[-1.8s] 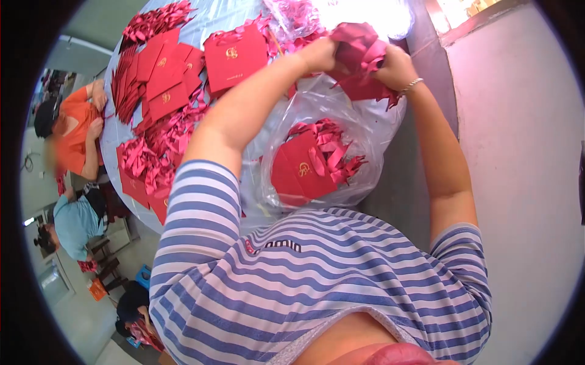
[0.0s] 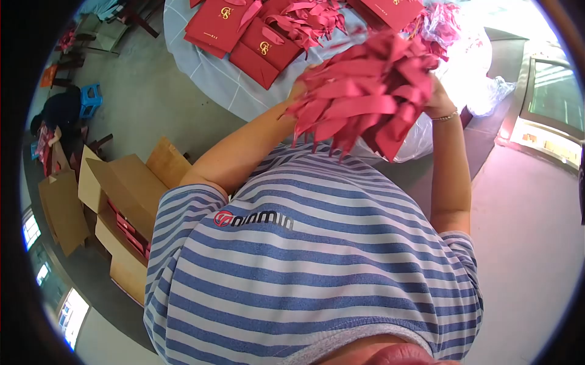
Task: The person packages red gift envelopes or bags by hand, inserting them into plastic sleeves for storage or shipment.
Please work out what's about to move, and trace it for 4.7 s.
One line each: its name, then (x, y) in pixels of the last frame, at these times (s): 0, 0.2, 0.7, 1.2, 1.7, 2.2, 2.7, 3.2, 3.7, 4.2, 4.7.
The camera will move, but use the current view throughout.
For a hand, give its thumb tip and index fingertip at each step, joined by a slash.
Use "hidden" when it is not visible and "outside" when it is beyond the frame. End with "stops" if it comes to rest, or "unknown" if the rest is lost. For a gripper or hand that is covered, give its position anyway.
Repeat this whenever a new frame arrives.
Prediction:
stack of red gift bags with ribbon handles: (370, 96) (359, 97) (365, 104) (369, 108) (369, 110) (370, 108) (376, 108) (367, 104) (377, 102) stops
left hand: (348, 103)/(347, 89) (337, 108)/(347, 99) (314, 79)/(327, 49) (364, 131)/(382, 81) (365, 132)/(379, 82) (367, 132)/(379, 82) (368, 133)/(381, 82) (367, 135)/(382, 84) (371, 135)/(388, 81) (377, 129)/(392, 91) (386, 65)/(389, 38)
right hand: (410, 102)/(402, 71) (391, 97)/(379, 76) (381, 98)/(373, 87) (380, 101)/(375, 91) (394, 99)/(405, 91) (387, 156)/(393, 140) (405, 149)/(408, 141) (379, 121)/(395, 98) (403, 19)/(403, 29) (395, 9)/(392, 19) (395, 7)/(394, 14)

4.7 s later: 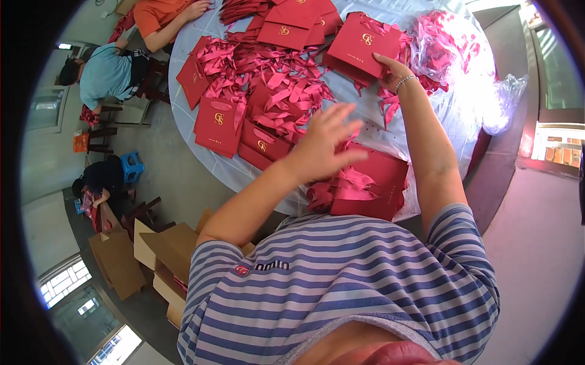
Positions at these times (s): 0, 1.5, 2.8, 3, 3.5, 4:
stack of red gift bags with ribbon handles: (364, 48) (379, 94) (389, 103) (385, 104) (400, 87) (390, 178)
left hand: (361, 157)/(359, 121) (360, 123)/(360, 111) (372, 122)/(378, 107) (363, 128)/(368, 117) (379, 95)/(382, 87) (416, 184)/(429, 128)
right hand: (373, 52)/(376, 59) (392, 130)/(402, 98) (365, 104)/(377, 73) (440, 84)/(440, 73) (456, 81)/(428, 69) (439, 225)/(428, 201)

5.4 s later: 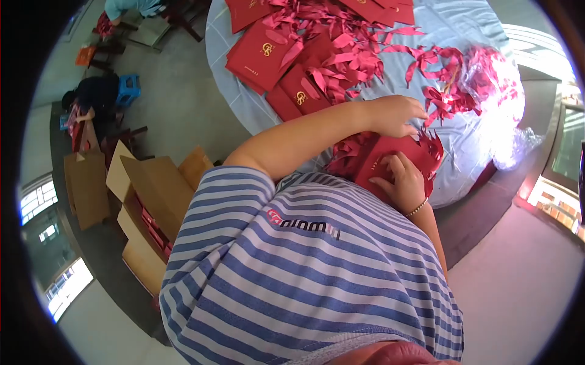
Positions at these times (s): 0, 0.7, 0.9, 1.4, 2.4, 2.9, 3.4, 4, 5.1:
stack of red gift bags with ribbon handles: (300, 93) (300, 93) (300, 93) (307, 97) (332, 74) (337, 79) (348, 87) (361, 87) (416, 77)
left hand: (413, 134)/(424, 122) (284, 102)/(263, 93) (288, 105)/(265, 101) (302, 109)/(275, 81) (324, 65)/(309, 53) (330, 67)/(306, 42) (343, 81)/(315, 50) (362, 92)/(340, 66) (398, 85)/(403, 63)

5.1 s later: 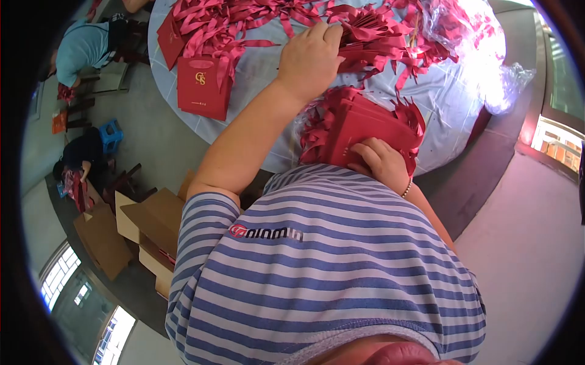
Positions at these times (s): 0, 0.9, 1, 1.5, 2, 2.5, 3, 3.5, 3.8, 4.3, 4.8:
stack of red gift bags with ribbon handles: (361, 44) (363, 41) (364, 37) (361, 48) (358, 45) (361, 37) (357, 34) (358, 39) (334, 34) (345, 33) (351, 40)
left hand: (342, 60)/(339, 34) (349, 40)/(344, 17) (348, 39)/(346, 16) (323, 55)/(327, 34) (324, 57)/(327, 32) (330, 52)/(327, 23) (339, 50)/(342, 12) (344, 49)/(349, 11) (282, 33)/(258, 9) (315, 42)/(308, 8) (341, 69)/(312, 16)
right hand: (353, 166)/(355, 149) (384, 166)/(369, 150) (384, 169)/(369, 152) (384, 169)/(374, 152) (395, 149)/(397, 134) (384, 70)/(400, 14) (365, 71)/(368, 9) (356, 51)/(360, 22) (356, 54)/(359, 14) (358, 48)/(365, 11) (368, 63)/(374, 11)

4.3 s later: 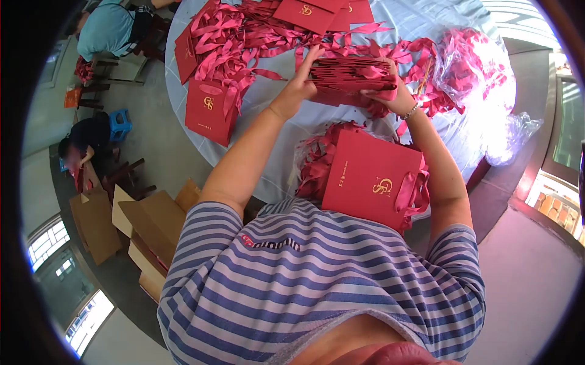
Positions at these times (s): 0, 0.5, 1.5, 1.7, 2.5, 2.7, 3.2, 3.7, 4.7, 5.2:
stack of red gift bags with ribbon handles: (352, 80) (356, 87) (411, 70) (441, 107) (385, 172) (371, 187) (388, 172) (375, 176) (372, 168) (372, 168)
stack of red gift bags with ribbon handles: (211, 109) (211, 109) (211, 109) (211, 109) (211, 109) (211, 109) (211, 109) (211, 109) (210, 112) (222, 117)
left hand: (319, 91)/(319, 49) (343, 115)/(322, 57) (346, 5)/outside (408, 115)/(411, 44) unknown
right hand: (363, 96)/(377, 56) (370, 113)/(385, 58) (471, 70)/(484, 44) (490, 92)/(500, 68) unknown

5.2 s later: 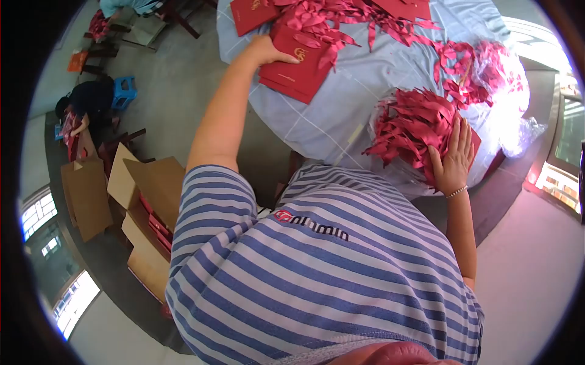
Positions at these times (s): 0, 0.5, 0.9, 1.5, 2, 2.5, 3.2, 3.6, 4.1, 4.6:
stack of red gift bags with ribbon handles: (297, 63) (303, 60) (323, 58) (312, 56) (345, 59) (382, 61) (390, 63) (379, 58) (374, 68) (390, 45)
left hand: (294, 64)/(282, 41) (303, 60)/(273, 35) (328, 59)/(308, 31) (308, 49)/(301, 28) (341, 54)/(334, 9) (365, 66)/(362, 44) (374, 68)/(365, 43) (370, 83)/(360, 54) (367, 84)/(356, 62) (356, 38)/(360, 29)

